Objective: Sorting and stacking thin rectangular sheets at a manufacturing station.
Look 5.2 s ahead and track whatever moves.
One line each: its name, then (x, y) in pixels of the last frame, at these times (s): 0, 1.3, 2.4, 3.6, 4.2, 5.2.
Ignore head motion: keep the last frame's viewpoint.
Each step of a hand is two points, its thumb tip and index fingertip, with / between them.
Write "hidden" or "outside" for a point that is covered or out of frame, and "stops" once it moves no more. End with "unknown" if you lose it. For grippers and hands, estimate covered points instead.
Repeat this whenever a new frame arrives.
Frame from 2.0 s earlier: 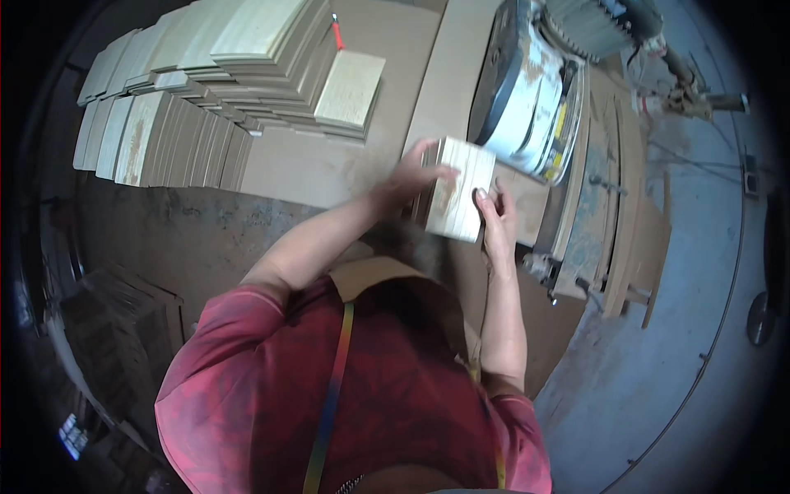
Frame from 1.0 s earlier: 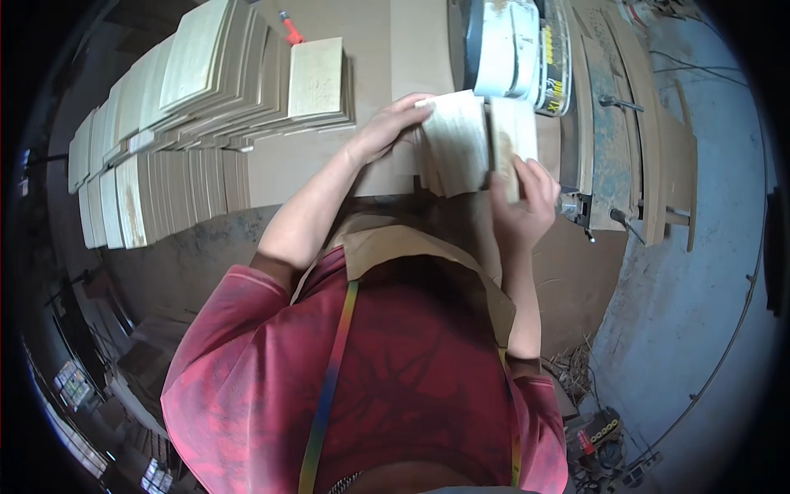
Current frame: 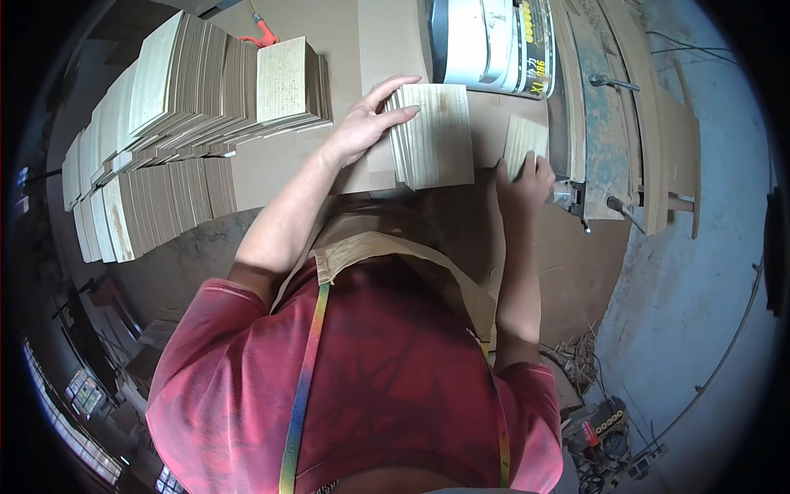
bundle of thin wooden sheets: (432, 136) (417, 131) (451, 136) (450, 140) (442, 139) (450, 139)
thin wooden sheet: hidden hidden hidden (481, 133) (518, 117) hidden
left hand: (417, 105)/(415, 95) (399, 100)/(398, 83) (437, 101)/(437, 93) (454, 109)/(447, 100) (439, 107)/(432, 100) (438, 115)/(429, 100)
right hand: (505, 163)/(528, 151) (485, 165)/(508, 144) (497, 125)/(518, 115) (465, 172)/(503, 145) (435, 175)/(478, 137) (443, 160)/(476, 131)

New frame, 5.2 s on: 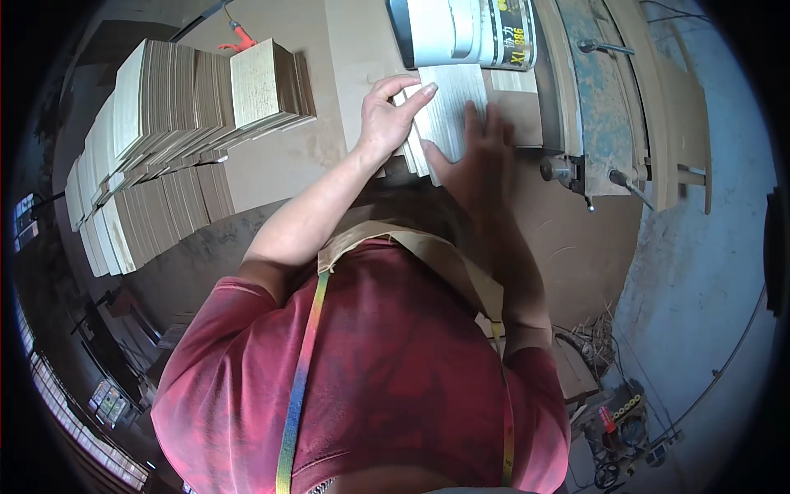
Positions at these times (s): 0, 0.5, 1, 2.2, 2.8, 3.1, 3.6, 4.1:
thin wooden sheet: (454, 114) (514, 97) hidden hidden hidden hidden hidden hidden
thin wooden sheet: hidden hidden hidden hidden (512, 112) (516, 89) hidden hidden
thin wooden sheet: hidden hidden hidden hidden hidden hidden (457, 113) (516, 95)
left hand: (429, 98)/(419, 84) (421, 104)/(418, 93) (426, 104)/(418, 87) (435, 100)/(421, 83) (422, 123)/(414, 91) (435, 118)/(422, 82) (418, 99)/(413, 67) (421, 122)/(413, 73)
right hand: (439, 143)/(470, 110) (493, 105)/(515, 89) (487, 162)/(518, 137) (475, 114)/(494, 93) (490, 146)/(516, 126) (494, 100)/(514, 86) (438, 144)/(458, 112) (495, 111)/(511, 94)

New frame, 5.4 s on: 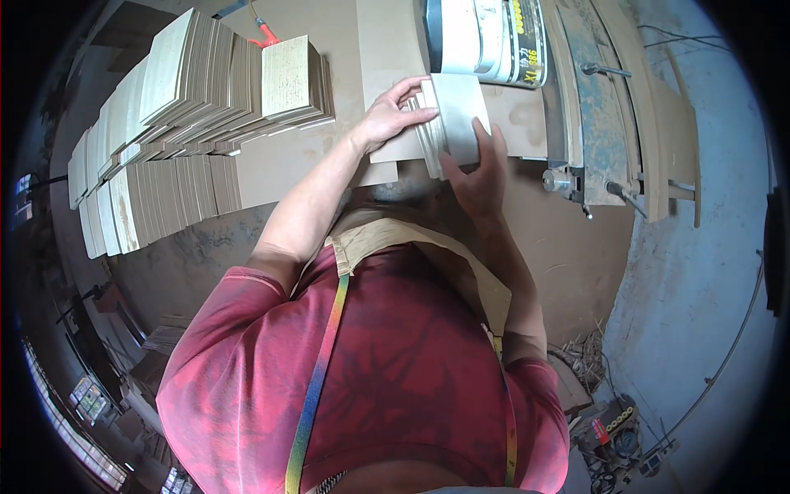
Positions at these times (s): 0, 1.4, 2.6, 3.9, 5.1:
bundle of thin wooden sheets: (449, 123) (507, 142) (447, 139) (442, 147) (435, 150)
left hand: (433, 115)/(430, 81) (498, 126)/(491, 109) (436, 121)/(437, 101) (434, 112)/(432, 114) (428, 127)/(424, 114)
right hand: (442, 158)/(475, 123) (545, 151)/(552, 141) (502, 138)/(515, 116) (470, 181)/(497, 160) (498, 152)/(518, 135)

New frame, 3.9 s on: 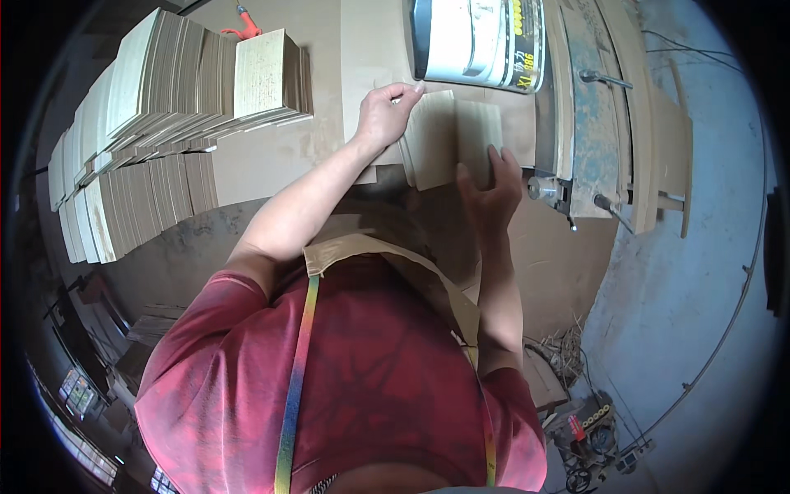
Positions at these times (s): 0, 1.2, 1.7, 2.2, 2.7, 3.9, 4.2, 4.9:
thin wooden sheet: hidden hidden hidden hidden hidden (452, 137) (496, 183) (517, 120)
left hand: (424, 103)/(422, 106) (417, 119)/(413, 105) (419, 110)/(415, 98) (421, 122)/(421, 109) (417, 119)/(414, 106) (430, 117)/(425, 107) (411, 108)/(408, 95) (408, 117)/(407, 95)
right hand: (456, 176)/(486, 156) (488, 147)/(509, 131) (414, 166)/(447, 133) (500, 122)/(519, 109) (488, 164)/(511, 147) (436, 173)/(462, 147) (475, 206)/(497, 188) (493, 127)/(512, 112)

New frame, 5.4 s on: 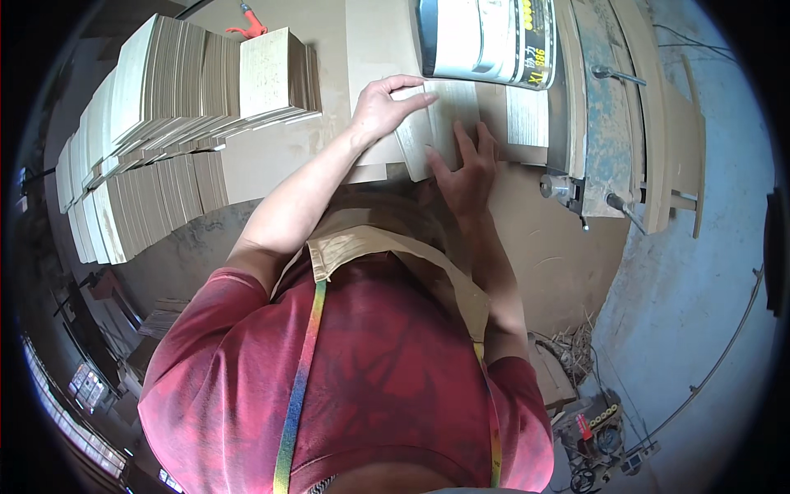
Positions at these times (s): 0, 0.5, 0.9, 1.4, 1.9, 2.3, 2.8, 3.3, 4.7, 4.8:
bundle of thin wooden sheets: (432, 127) (404, 124) (392, 117) (392, 117) (363, 102) (383, 113) (349, 124) (418, 114) (419, 130) (421, 131)
thin wooden sheet: (452, 123) (504, 172) (499, 162) (463, 137) (486, 121) (508, 100) hidden hidden hidden hidden
thin wooden sheet: hidden hidden hidden hidden hidden hidden hidden hidden (501, 140) (514, 126)
left hand: (430, 103)/(422, 88) (386, 102)/(381, 89) (397, 64)/(395, 40) (483, 30)/outside (355, 99)/(312, 80) (381, 102)/(339, 92) (351, 112)/(344, 108) (400, 95)/(392, 71) (408, 108)/(407, 93) (405, 113)/(404, 96)
right hand: (433, 150)/(456, 126) (484, 195)/(506, 179) (479, 183)/(501, 168) (443, 167)/(467, 149) (466, 140)/(485, 125) (472, 93)/(492, 84) (356, 158)/(378, 112) (409, 147)/(443, 109) (479, 164)/(503, 153) (496, 145)/(515, 138)

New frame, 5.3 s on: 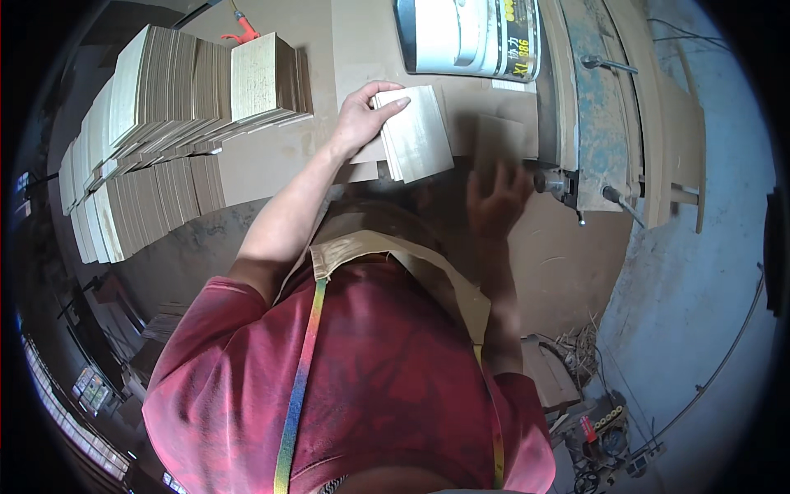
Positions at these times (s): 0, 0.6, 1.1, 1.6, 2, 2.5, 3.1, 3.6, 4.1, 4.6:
bundle of thin wooden sheets: (413, 132) (412, 135) (409, 139) (407, 133) (412, 129) (437, 141) (422, 130) (423, 136) (424, 140) (440, 135)
thin wooden sheet: (499, 151) (515, 88) hidden hidden hidden hidden hidden hidden hidden hidden
thin wooden sheet: hidden (493, 147) (518, 113) hidden hidden hidden hidden hidden hidden hidden
thin wooden sheet: hidden hidden (457, 139) (516, 107) (516, 107) (516, 107) hidden hidden hidden hidden
thin wooden sheet: hidden hidden hidden hidden hidden (444, 141) (510, 108) hidden hidden hidden
thin wooden sheet: hidden hidden hidden hidden hidden hidden hidden (496, 138) (511, 87) hidden
thin wooden sheet: hidden hidden hidden hidden hidden hidden hidden hidden (459, 132) (514, 101)
left hand: (409, 104)/(405, 86) (403, 108)/(396, 94) (408, 109)/(403, 99) (394, 106)/(394, 96) (394, 109)/(399, 91) (423, 124)/(428, 101) (403, 111)/(405, 98) (402, 111)/(400, 102) (420, 107)/(419, 103) (415, 102)/(418, 103)
right hand: (468, 171)/(495, 152) (472, 171)/(494, 155) (440, 172)/(462, 146) (474, 166)/(485, 155) (442, 168)/(459, 154) (431, 169)/(454, 147) (487, 118)/(507, 103) (475, 157)/(491, 140) (437, 157)/(457, 132) (446, 137)/(469, 107)

